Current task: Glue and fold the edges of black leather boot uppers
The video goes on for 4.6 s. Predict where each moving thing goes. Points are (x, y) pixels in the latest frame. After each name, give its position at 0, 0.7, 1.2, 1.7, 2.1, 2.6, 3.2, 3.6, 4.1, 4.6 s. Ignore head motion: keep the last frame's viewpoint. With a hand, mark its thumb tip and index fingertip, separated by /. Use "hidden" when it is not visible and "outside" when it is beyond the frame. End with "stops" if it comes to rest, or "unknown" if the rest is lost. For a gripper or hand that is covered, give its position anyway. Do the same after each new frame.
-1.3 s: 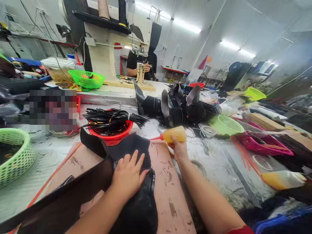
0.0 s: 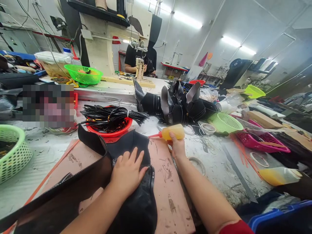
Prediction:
yellow glue bottle with red nozzle: (173, 133) (173, 137) (175, 142) (178, 149) (179, 151) (181, 158) (184, 170) (185, 166) (187, 176) (196, 193)
black leather boot upper: (117, 179) (116, 179) (114, 180) (114, 180) (113, 180) (114, 181) stops
right hand: (170, 132)/(172, 132) (170, 136)/(172, 136) (173, 141)/(173, 140) (175, 149)/(175, 147) (176, 153)/(176, 148) (177, 161)/(178, 157) (181, 173)/(181, 168) (181, 170)/(184, 163) (183, 182)/(185, 175) (195, 198)/(195, 186)

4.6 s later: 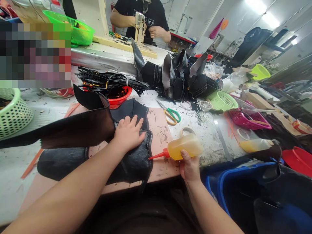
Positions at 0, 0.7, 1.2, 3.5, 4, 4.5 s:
yellow glue bottle with red nozzle: (184, 148) (184, 147) (187, 166) hidden (202, 163) (159, 131)
black leather boot upper: (114, 142) (114, 142) (112, 140) (75, 165) (101, 142) (87, 158)
left hand: (144, 132)/(141, 120) (145, 131)/(142, 119) (136, 130)/(135, 132) (48, 210)/(62, 184) (126, 155)/(126, 135) (110, 178)/(118, 159)
right hand: (182, 150)/(184, 144) (181, 151)/(184, 141) (195, 168)/(184, 161) unknown

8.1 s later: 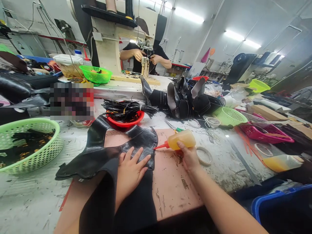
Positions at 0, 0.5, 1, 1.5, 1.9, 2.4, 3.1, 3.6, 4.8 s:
yellow glue bottle with red nozzle: (181, 140) (181, 144) (183, 155) (185, 161) (186, 169) (188, 172) (188, 185) (195, 202) (187, 164)
left hand: (145, 166)/(149, 157) (150, 179)/(150, 157) (150, 194)/(149, 156) (150, 199)/(150, 159) (147, 203)/(149, 160) (146, 191)/(150, 162) (146, 201)/(150, 161) stops
right hand: (178, 141)/(180, 139) (177, 147)/(179, 144) (180, 157)/(182, 152) (181, 165)/(183, 158) (183, 173)/(184, 164) (184, 176)/(185, 167) (185, 192)/(185, 178) (191, 210)/(191, 196) (182, 170)/(185, 160)

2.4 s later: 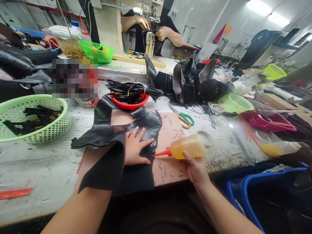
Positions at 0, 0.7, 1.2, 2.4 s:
yellow glue bottle with red nozzle: (188, 148) (187, 158) (191, 170) (187, 141)
left hand: (148, 163)/(152, 140) (148, 170)/(152, 139) stops
right hand: (183, 151)/(185, 144) (184, 162)/(184, 153) (188, 175)/(188, 167) (182, 145)/(185, 139)

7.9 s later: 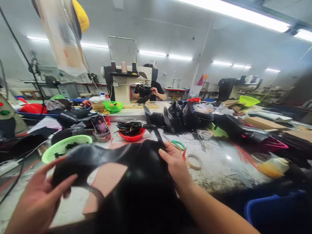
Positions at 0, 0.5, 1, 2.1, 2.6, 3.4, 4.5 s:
yellow glue bottle with red nozzle: (185, 161) (185, 161) (180, 165) (171, 137) (171, 138) (170, 140) (173, 151)
black leather boot upper: (134, 172) (124, 170) (127, 167) (128, 159) stops
left hand: (84, 171)/(73, 156) (147, 172)/(149, 162) (152, 164)/(152, 156) (150, 175)/(151, 153) unknown
right hand: (159, 152)/(156, 146) (151, 144)/(149, 136) (177, 164)/(173, 161) (168, 137)/(172, 138) (168, 138)/(172, 139) (167, 139)/(171, 140) (171, 149)/(174, 150)

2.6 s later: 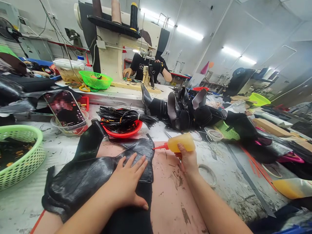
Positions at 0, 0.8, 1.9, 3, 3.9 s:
yellow glue bottle with red nozzle: (181, 143) (179, 147) (185, 166) (195, 203) (191, 171)
right hand: (178, 143)/(181, 142) (177, 146)/(179, 145) (184, 167)/(185, 162) (195, 207)/(194, 195) (187, 177)/(189, 167)

